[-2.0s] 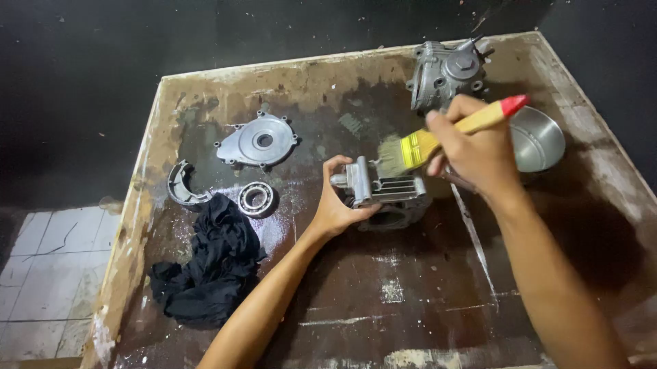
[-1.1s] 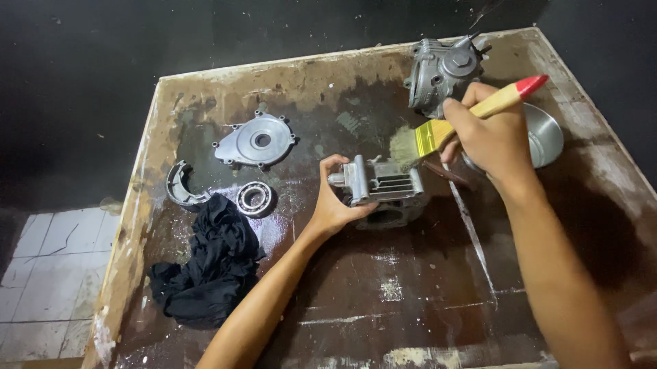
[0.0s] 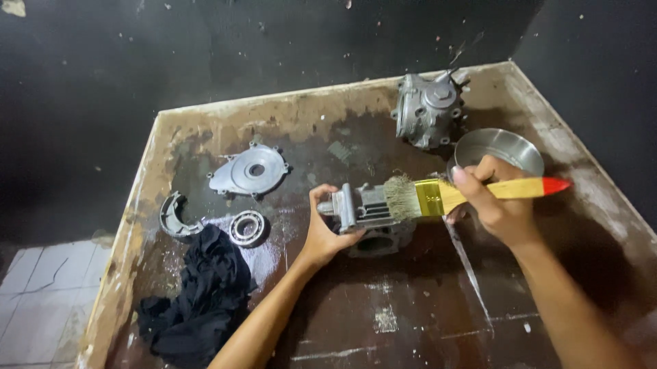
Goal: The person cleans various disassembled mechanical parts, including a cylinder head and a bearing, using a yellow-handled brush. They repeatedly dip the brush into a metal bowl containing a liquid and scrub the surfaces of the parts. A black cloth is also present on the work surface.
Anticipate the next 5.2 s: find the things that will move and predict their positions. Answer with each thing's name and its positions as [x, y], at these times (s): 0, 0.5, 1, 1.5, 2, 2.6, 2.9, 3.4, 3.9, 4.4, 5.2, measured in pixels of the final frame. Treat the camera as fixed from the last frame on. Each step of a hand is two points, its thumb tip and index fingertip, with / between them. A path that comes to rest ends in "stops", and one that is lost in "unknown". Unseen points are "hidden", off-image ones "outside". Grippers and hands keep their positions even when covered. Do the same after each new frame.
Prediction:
yellow paintbrush with red tip: [472, 192] [468, 192] [462, 191] [453, 188] [399, 189] [410, 181] [444, 180] [441, 181] [432, 180] [454, 195] [376, 134]
finned metal engine cylinder block: [372, 218] [372, 218] [373, 216] [372, 215] [384, 222] [384, 220] [376, 218] [376, 222] [371, 216] [372, 216] [343, 131]
left hand: [362, 233]/[333, 190] [361, 231]/[333, 188] [363, 230]/[333, 186] [362, 228]/[333, 184] [374, 228]/[347, 179] [374, 227]/[362, 192] [357, 208]/[352, 192] [360, 197]/[346, 175] [352, 191]/[352, 176] [347, 192]/[344, 177] [317, 108]/[316, 109]
right hand: [459, 175]/[472, 189] [453, 174]/[468, 188] [446, 174]/[457, 188] [433, 176]/[444, 187] [384, 171]/[393, 184] [395, 165]/[402, 178] [434, 162]/[442, 175] [434, 164]/[444, 180] [431, 166]/[435, 177] [445, 155]/[432, 176] [349, 107]/[368, 135]

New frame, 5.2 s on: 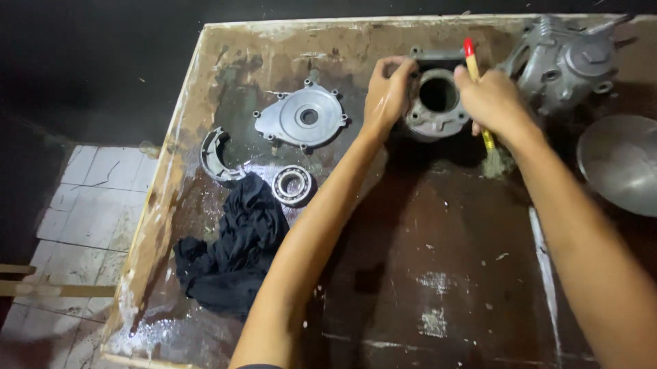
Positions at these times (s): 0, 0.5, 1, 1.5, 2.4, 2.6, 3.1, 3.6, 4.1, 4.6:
yellow paintbrush with red tip: [483, 111] [446, 85] [416, 106] [297, 155] outside outside outside [643, 199] [562, 232] [558, 239]
finned metal engine cylinder block: [437, 97] [417, 72] [452, 77] stops
curved metal brake shoe: [212, 161] [212, 161] [212, 161] [227, 148] [397, 173] [447, 223] [461, 215] [473, 217] [469, 210] [456, 213]
left hand: [413, 63]/[408, 62] [414, 39]/[386, 37] [375, 92]/[369, 74] [243, 167]/[204, 135] [409, 151]/[402, 155] [458, 206]/[462, 216] [476, 257]/[466, 212] [453, 210]/[474, 202] [449, 203]/[472, 192] [448, 200]/[458, 203]
right hand: [458, 67]/[470, 109] [433, 48]/[444, 69] [399, 92]/[409, 82] [285, 160]/[293, 151] outside outside outside [652, 189]/outside [553, 225]/[561, 229] [547, 234]/[554, 239]

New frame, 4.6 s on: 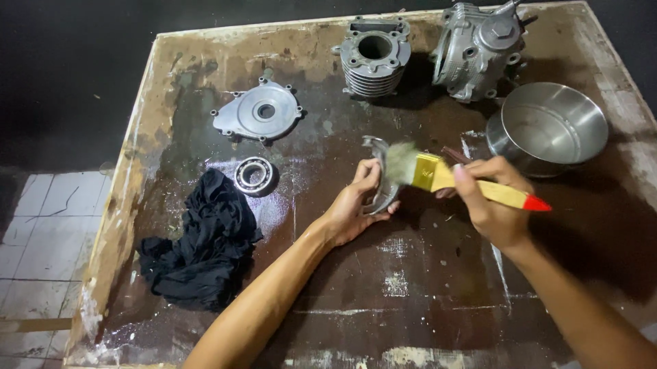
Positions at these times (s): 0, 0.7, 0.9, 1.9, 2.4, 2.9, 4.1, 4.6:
yellow paintbrush with red tip: [462, 181] [452, 202] [466, 190] [448, 214] [452, 210] [436, 228] [466, 189] [455, 209]
curved metal brake shoe: [386, 178] [387, 174] [389, 176] [386, 172] [374, 163] [378, 162] [394, 174] [386, 174]
left hand: [375, 166]/[386, 169] [378, 174]/[386, 157] [383, 174]/[392, 159] [377, 177]/[381, 157] [363, 160]/[369, 146] [366, 163]/[369, 146] [383, 176]/[392, 157] [382, 174]/[389, 149]
right hand: [452, 178]/[459, 182] [448, 186]/[455, 194] [451, 184]/[458, 190] [443, 194]/[449, 203] [441, 199]/[447, 206] [433, 211]/[440, 217] [456, 188]/[459, 194] [445, 198]/[452, 203]

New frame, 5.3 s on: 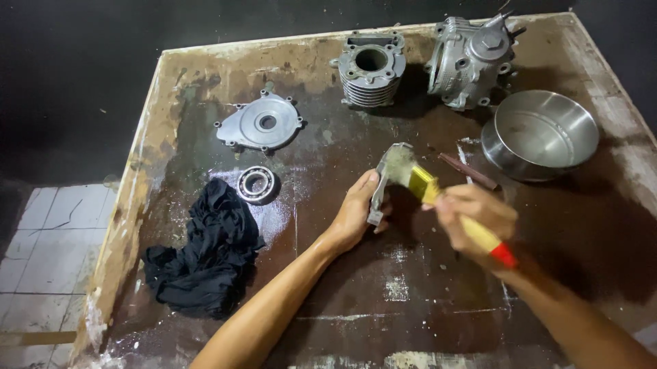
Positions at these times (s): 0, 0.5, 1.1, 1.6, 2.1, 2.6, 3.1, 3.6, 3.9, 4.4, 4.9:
yellow paintbrush with red tip: [449, 207] [446, 211] [438, 217] [444, 215] [461, 201] [444, 216] [439, 214] [458, 203] [459, 200] [441, 216] [446, 204]
right hand: [435, 208]/[444, 209] [435, 211]/[439, 211] [419, 227]/[422, 222] [440, 206]/[440, 208] [447, 197]/[449, 199] [430, 220]/[430, 215] [430, 207]/[437, 208] [443, 204]/[447, 205] [444, 200]/[450, 202] [434, 208]/[437, 211] [436, 201]/[440, 204]

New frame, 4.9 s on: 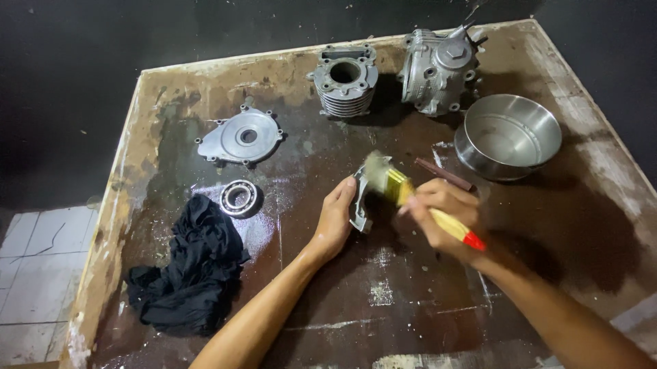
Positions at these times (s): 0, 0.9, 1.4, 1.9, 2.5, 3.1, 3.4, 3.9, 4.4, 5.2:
yellow paintbrush with red tip: [422, 204] [420, 202] [435, 195] [425, 209] [434, 195] [445, 192] [445, 189] [446, 189] [438, 188] [435, 192]
right hand: [412, 202]/[416, 204] [411, 197]/[418, 200] [420, 193]/[427, 194] [417, 200]/[424, 202] [426, 188]/[433, 195] [434, 185]/[439, 190] [434, 186]/[437, 189] [437, 180]/[442, 185] [431, 184]/[436, 188] [427, 189]/[430, 193]

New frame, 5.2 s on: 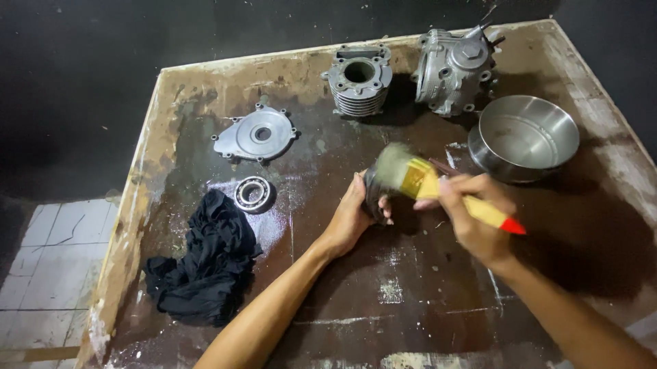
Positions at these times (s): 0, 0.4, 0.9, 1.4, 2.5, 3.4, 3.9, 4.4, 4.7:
yellow paintbrush with red tip: [448, 193] [449, 185] [443, 215] [445, 208] [434, 222] [425, 235] [446, 204] [422, 238] [435, 224]
curved metal brake shoe: [374, 192] [376, 186] [379, 176] [373, 189] [383, 180] [375, 177] [373, 179] [373, 177] [376, 174]
left hand: [357, 177]/[383, 171] [362, 178]/[381, 179] [361, 180]/[372, 160] [359, 178]/[377, 173] [361, 182]/[378, 173] [359, 181]/[371, 162] stops
right hand: [440, 189]/[443, 193] [444, 185]/[451, 191] [433, 208]/[442, 210] [435, 205]/[441, 206] [420, 220]/[430, 219] [418, 230]/[421, 230] [433, 209]/[440, 206] [417, 230]/[420, 232] [427, 217]/[433, 218]

